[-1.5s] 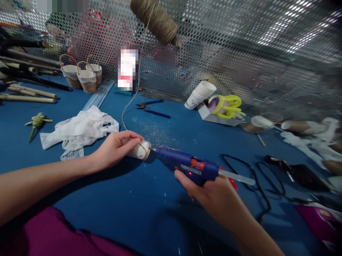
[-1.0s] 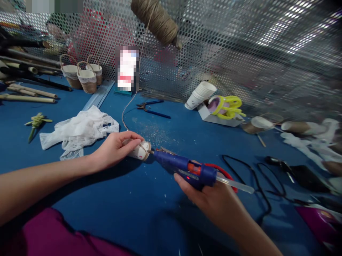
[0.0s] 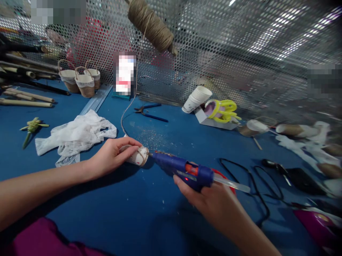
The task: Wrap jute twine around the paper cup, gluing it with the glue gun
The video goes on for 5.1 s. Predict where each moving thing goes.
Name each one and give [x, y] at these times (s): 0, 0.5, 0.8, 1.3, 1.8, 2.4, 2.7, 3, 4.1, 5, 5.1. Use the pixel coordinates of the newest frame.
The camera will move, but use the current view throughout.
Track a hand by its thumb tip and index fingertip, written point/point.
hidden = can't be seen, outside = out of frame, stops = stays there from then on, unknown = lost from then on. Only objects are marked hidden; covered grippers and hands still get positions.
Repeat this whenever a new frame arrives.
blue hot glue gun: [184, 169] [181, 165] [183, 169] [184, 171] [185, 174] [184, 178] [184, 173] [183, 178] [182, 168] [182, 177] [183, 174]
right hand: [176, 176]/[178, 184] [179, 175]/[171, 175] [177, 173]/[175, 180] [178, 175]/[176, 183] [178, 180]/[175, 182] [181, 183]/[174, 181] [178, 181]/[171, 180] [182, 188]/[175, 190] [178, 171]/[173, 176] [183, 185]/[173, 186] [182, 180]/[172, 184]

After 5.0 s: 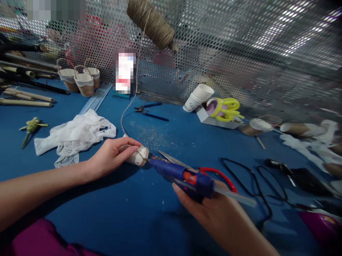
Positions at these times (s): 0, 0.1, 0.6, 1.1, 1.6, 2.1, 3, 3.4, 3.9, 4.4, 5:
blue hot glue gun: [183, 177] [184, 174] [182, 165] [181, 165] [184, 168] [185, 176] [180, 163] [181, 163] [185, 173] [199, 160] [181, 129]
jute twine strand: [125, 112] [125, 112] [125, 112] [125, 112] [125, 113] [124, 113] [125, 112] [125, 112] [125, 112] [123, 111] [127, 105]
right hand: [183, 186]/[173, 186] [182, 181]/[172, 185] [174, 175]/[184, 195] [175, 175]/[186, 193] [178, 182]/[176, 191] [179, 188]/[170, 187] [188, 178]/[171, 175] [176, 175]/[173, 180] [178, 186]/[179, 197] [182, 173]/[181, 181] [178, 132]/[186, 139]

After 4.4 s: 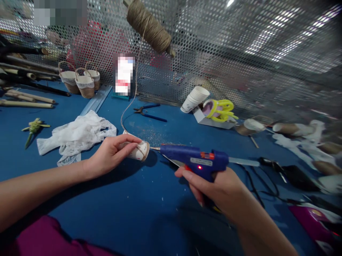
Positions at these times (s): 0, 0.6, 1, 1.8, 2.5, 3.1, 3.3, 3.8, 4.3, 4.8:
white paper cup: [137, 149] [141, 149] [144, 163] [142, 165] [143, 167] [143, 165] [143, 165] [141, 162] [139, 161] [134, 146]
blue hot glue gun: [197, 158] [179, 129] [179, 135] stops
jute twine strand: [125, 112] [128, 106] [131, 111] [163, 117] [157, 119] [151, 121] [147, 122] [141, 118] [139, 118] [137, 113]
left hand: [136, 144]/[141, 144] [135, 150]/[144, 147] [143, 168]/[152, 167] [141, 157]/[147, 153] [142, 160]/[148, 156] [140, 163]/[148, 158] [140, 162]/[148, 158] [138, 159]/[145, 155] [138, 151]/[144, 148] [135, 136]/[138, 135]
right hand: [181, 170]/[180, 178] [177, 132]/[184, 139] [147, 131]/[139, 142] [167, 136]/[169, 136] [163, 137]/[164, 138] [157, 141]/[159, 143] [156, 142]/[157, 145] [152, 145]/[152, 147] [149, 147]/[149, 149] [149, 152]/[150, 154]

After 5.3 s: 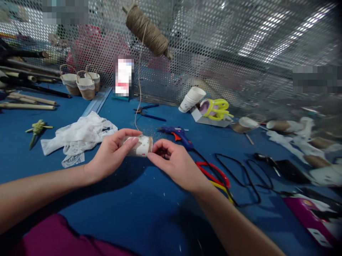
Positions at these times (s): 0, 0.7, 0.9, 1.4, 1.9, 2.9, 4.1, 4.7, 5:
white paper cup: [137, 146] [142, 150] [141, 152] [145, 159] [142, 154] [139, 153] stops
blue hot glue gun: [176, 133] [176, 133] [176, 133] [176, 133] [177, 134] [188, 161] [187, 167] [186, 170] [187, 167]
jute twine strand: [137, 110] [142, 110] [137, 111] [131, 112] [131, 108] [129, 112] stops
left hand: [138, 139]/[140, 136] [142, 143]/[145, 135] [143, 150]/[148, 144] [144, 163]/[153, 153] [143, 158]/[148, 150] [139, 150]/[142, 149] stops
right hand: [148, 154]/[152, 155] [157, 156]/[158, 159] [161, 150]/[159, 152] [162, 147]/[144, 148] [181, 141]/[180, 138] [181, 172]/[176, 169] [180, 175]/[173, 174] [180, 179]/[176, 176] [178, 172]/[179, 175]

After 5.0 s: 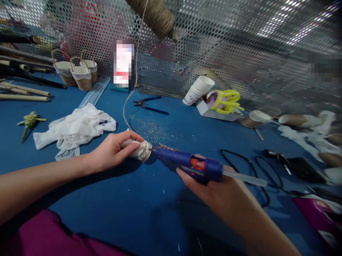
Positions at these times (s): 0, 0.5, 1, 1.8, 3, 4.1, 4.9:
blue hot glue gun: [191, 164] [191, 168] [191, 168] [188, 158] [190, 161] [189, 171] [184, 152]
right hand: [180, 169]/[181, 172] [183, 169]/[182, 173] [187, 168]/[181, 172] [199, 170]/[175, 167] [192, 170]/[175, 170] [192, 180]/[180, 179] [198, 162]/[175, 157]

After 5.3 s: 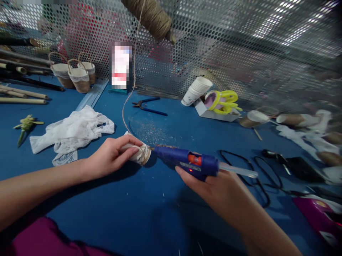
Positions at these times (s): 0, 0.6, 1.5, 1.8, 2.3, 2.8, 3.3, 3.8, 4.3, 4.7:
white paper cup: [137, 151] [137, 151] [137, 151] [138, 151] [138, 155] [143, 163] [142, 163] [143, 168] [143, 166] [141, 164]
blue hot glue gun: [188, 161] [187, 173] [181, 152] [190, 131] [177, 128] [182, 129] stops
jute twine strand: [124, 106] [124, 105] [124, 105] [125, 104] [127, 103] [140, 109] [165, 101] [158, 105] [153, 109] [150, 109]
left hand: [137, 149]/[141, 147] [137, 147]/[140, 145] [137, 150]/[141, 147] [135, 151]/[142, 147] [140, 168]/[148, 163] [141, 169]/[150, 164] [143, 158]/[146, 150] [142, 165]/[148, 156] [139, 166]/[147, 159] [137, 164]/[145, 157]
right hand: [195, 171]/[175, 171] [188, 180]/[174, 183] [175, 158]/[177, 168] [181, 138]/[186, 146] [177, 129]/[180, 135] [148, 135]/[146, 136] [174, 129]/[174, 129] [164, 131]/[167, 134] [160, 136]/[161, 139] [156, 139]/[157, 142]

